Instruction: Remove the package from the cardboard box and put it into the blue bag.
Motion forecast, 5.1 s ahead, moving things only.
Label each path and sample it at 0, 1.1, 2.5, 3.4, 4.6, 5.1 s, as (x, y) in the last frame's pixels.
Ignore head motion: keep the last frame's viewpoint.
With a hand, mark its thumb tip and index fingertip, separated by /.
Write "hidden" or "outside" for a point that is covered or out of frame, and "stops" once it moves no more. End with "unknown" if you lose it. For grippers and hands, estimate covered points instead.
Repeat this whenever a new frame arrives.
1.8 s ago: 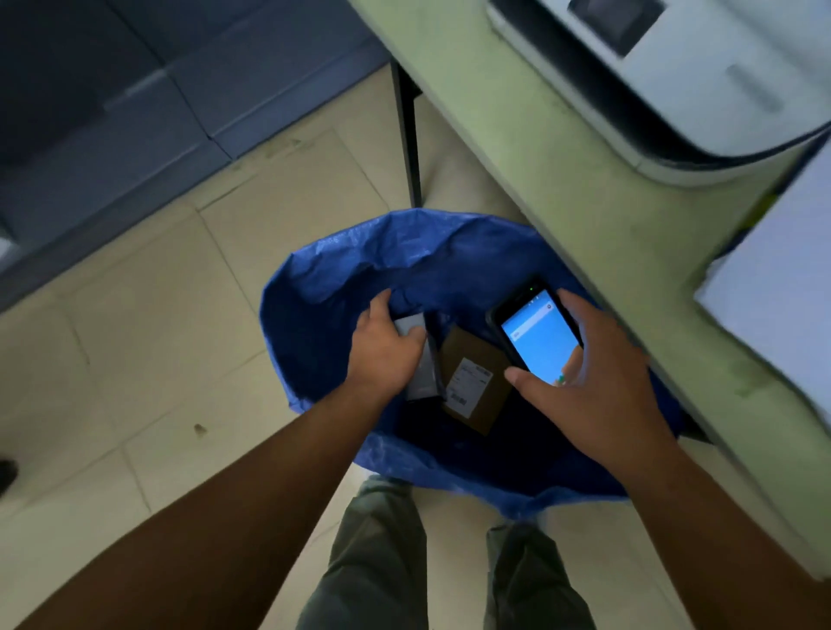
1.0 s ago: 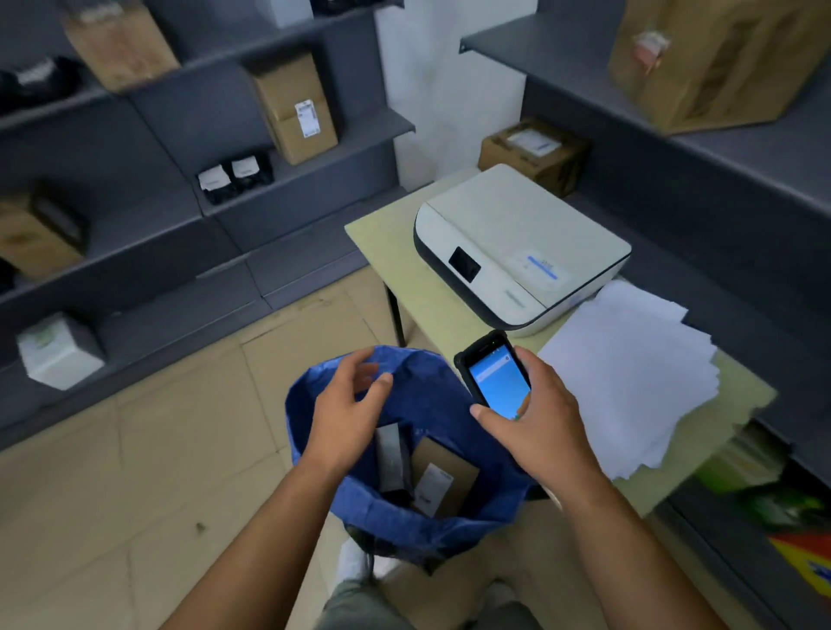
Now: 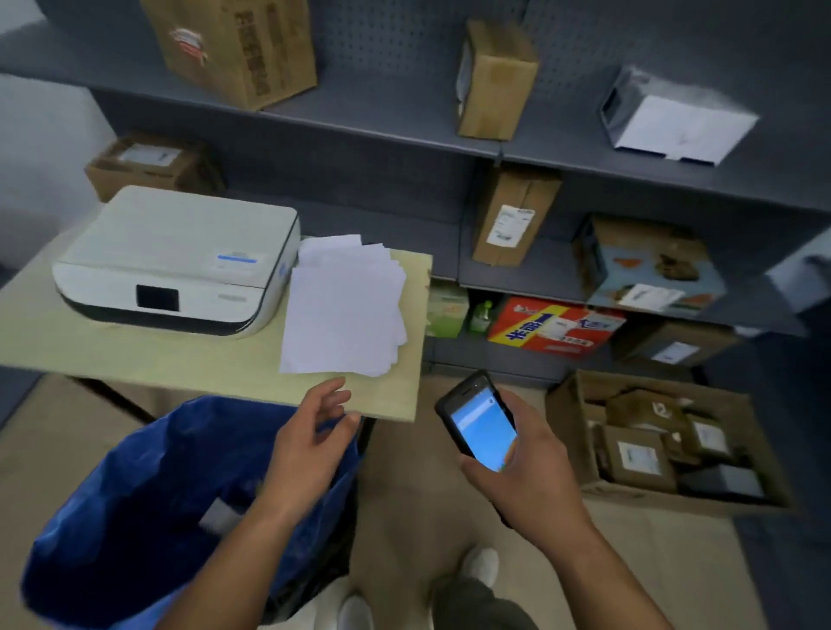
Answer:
black handheld scanner phone: (480, 423) outside outside (786, 445) (737, 456) (752, 444)
brown package with torn white sticker: (645, 410) (645, 410) (645, 410) (645, 410) (652, 416) (701, 386)
left hand: (351, 416)/(348, 382) (768, 453)/(785, 418) outside (710, 417)/(719, 406) (653, 431)/(667, 405) (714, 398)/(723, 366)
right hand: (458, 463)/(488, 391) outside outside (764, 442)/(799, 447) (713, 454)/(750, 454) (732, 438)/(764, 447)

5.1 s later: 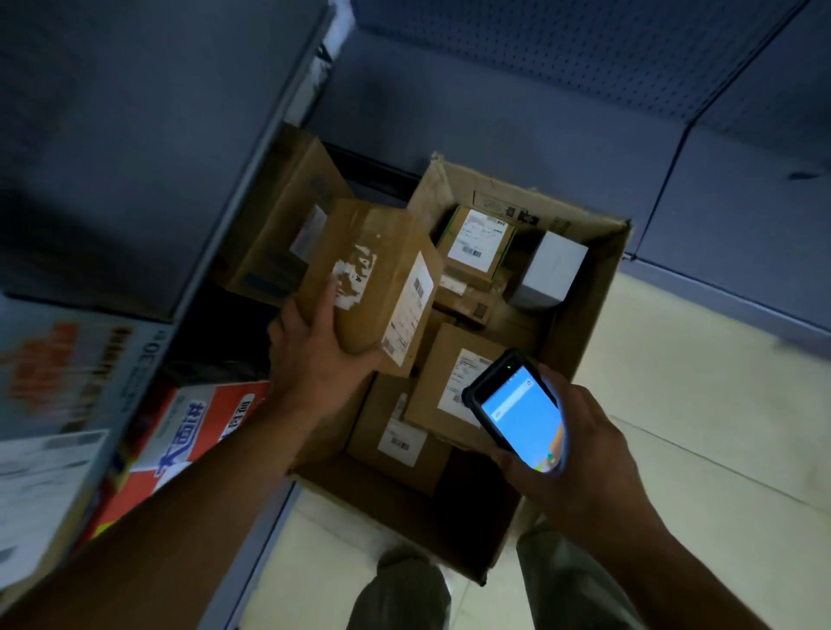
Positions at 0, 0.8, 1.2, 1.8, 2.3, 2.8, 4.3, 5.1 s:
black handheld scanner phone: (519, 413) (552, 405) (586, 373) hidden hidden hidden hidden hidden
brown package with torn white sticker: (371, 286) (343, 241) (352, 258) hidden hidden hidden hidden hidden
left hand: (392, 351)/(330, 273) (345, 368)/(245, 252) (361, 366)/(263, 242) unknown
right hand: (491, 470)/(533, 377) (523, 450)/(560, 372) (536, 441)/(585, 328) unknown

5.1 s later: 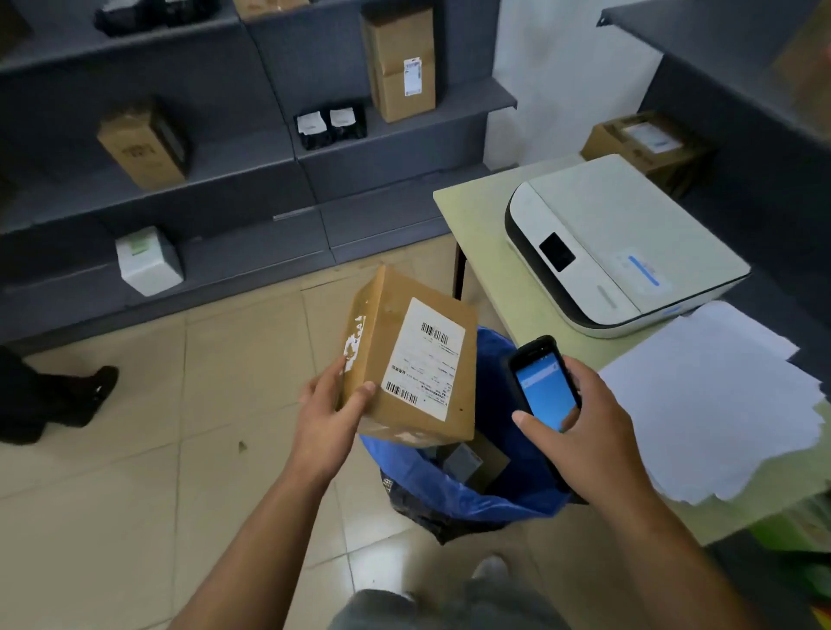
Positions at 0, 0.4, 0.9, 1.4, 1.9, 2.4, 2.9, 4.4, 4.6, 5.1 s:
black handheld scanner phone: (544, 386) (583, 333) (559, 330) (522, 365) (509, 417) (514, 433) (518, 414) outside outside hidden
brown package with torn white sticker: (410, 360) (457, 341) (464, 369) (464, 414) (464, 434) (489, 464) (489, 464) (489, 464) (489, 464) hidden
left hand: (365, 383)/(347, 350) (424, 334)/(413, 312) (431, 337)/(440, 316) (444, 381)/(448, 368) (456, 408)/(458, 395) (451, 420)/(462, 397) (452, 399)/(460, 374) (591, 488)/(644, 466) outside unknown
right hand: (514, 415)/(557, 359) (555, 354)/(600, 310) (529, 343)/(576, 319) (501, 376)/(534, 354) (488, 430)/(519, 404) (493, 443)/(525, 421) (495, 424)/(532, 401) outside unknown

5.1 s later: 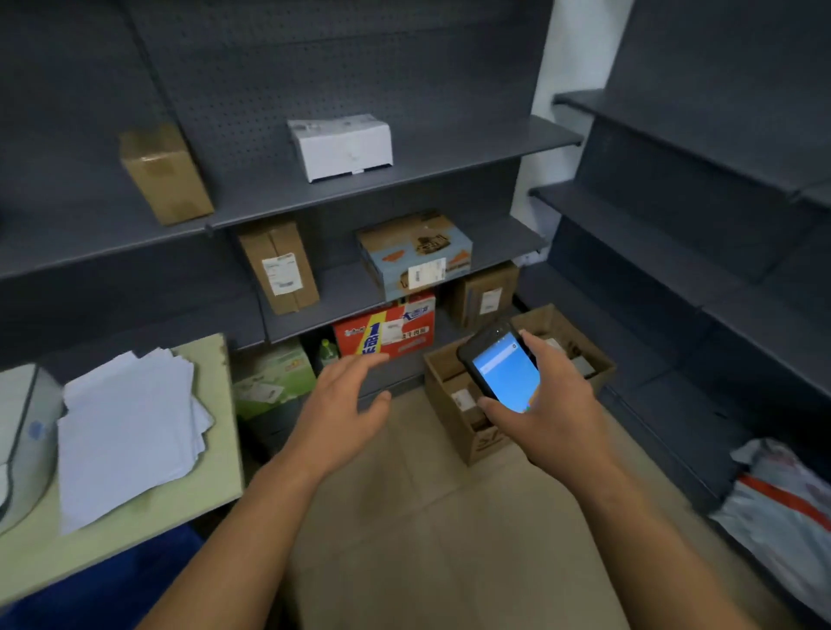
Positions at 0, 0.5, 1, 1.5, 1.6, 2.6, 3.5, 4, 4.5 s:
black handheld scanner phone: (503, 368) (592, 400) (563, 308) (543, 286) (545, 284) (611, 254) (572, 262) (554, 304) (543, 354)
left hand: (385, 392)/(387, 356) (469, 381)/(477, 351) (467, 299)/(474, 279) (466, 287)/(475, 269) (471, 286)/(480, 268) (547, 261)/(548, 249) (501, 286)/(500, 274) (494, 323)/(488, 307) (486, 375)/(476, 361)
right hand: (479, 401)/(525, 332) (565, 416)/(609, 377) (538, 319)/(581, 295) (521, 294)/(557, 280) (523, 291)/(558, 276) (596, 261)/(618, 247) (562, 272)/(574, 258) (551, 315)/(556, 297) (540, 366)/(545, 347)

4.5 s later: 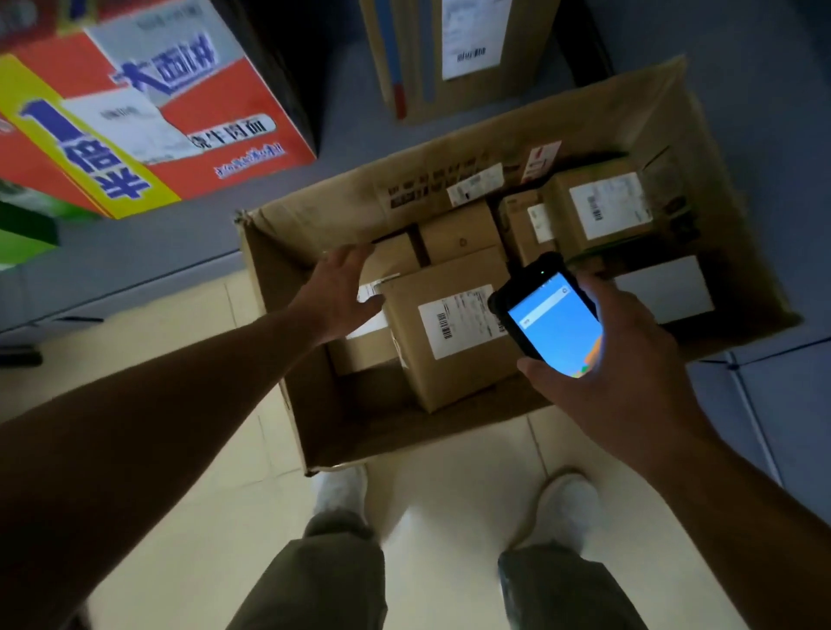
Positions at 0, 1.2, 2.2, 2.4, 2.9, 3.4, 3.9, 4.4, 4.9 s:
black handheld scanner phone: (552, 320) (552, 338) hidden hidden hidden hidden hidden hidden hidden
left hand: (382, 299)/(368, 246) (425, 283)/(416, 261) unknown
right hand: (519, 371)/(573, 283) (521, 383)/(567, 302) unknown

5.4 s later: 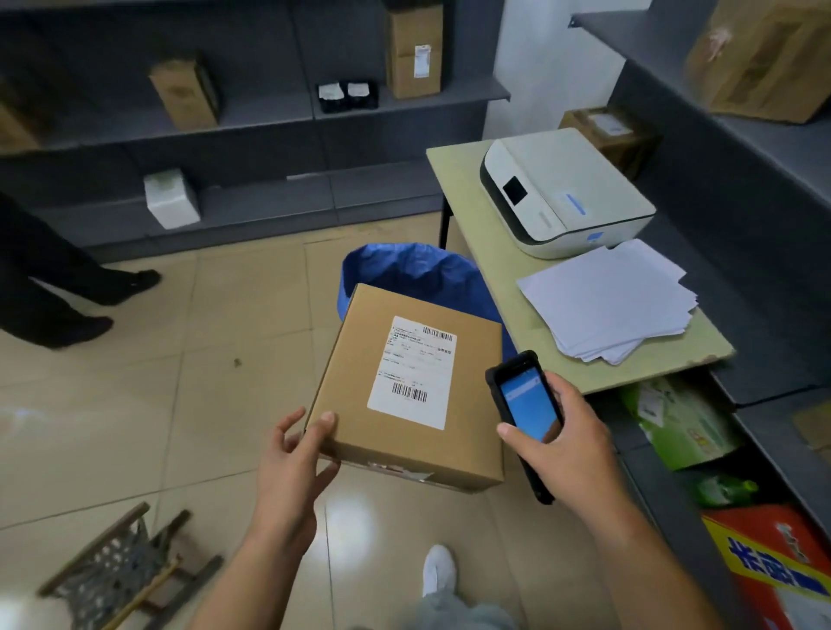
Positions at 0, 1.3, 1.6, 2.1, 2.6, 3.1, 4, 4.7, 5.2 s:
black handheld scanner phone: (526, 400) (439, 250) (452, 243) (458, 287) (458, 303) (463, 310) (457, 253) (427, 558) outside
flat square brown package with white label: (410, 386) (394, 255) (399, 249) (422, 308) (435, 345) (426, 349) (426, 349) hidden hidden
left hand: (328, 415)/(308, 407) (336, 234)/(337, 231) (357, 220)/(357, 217) (401, 269)/(397, 273) (413, 322)/(409, 320) (417, 314)/(421, 303) (451, 211)/(473, 198) (486, 411)/(538, 401) outside
right hand: (500, 428)/(538, 371) (411, 258)/(461, 242) (426, 248)/(470, 236) (441, 280)/(478, 289) (442, 302)/(473, 302) (444, 308)/(480, 310) (433, 245)/(484, 258) (400, 493)/outside outside

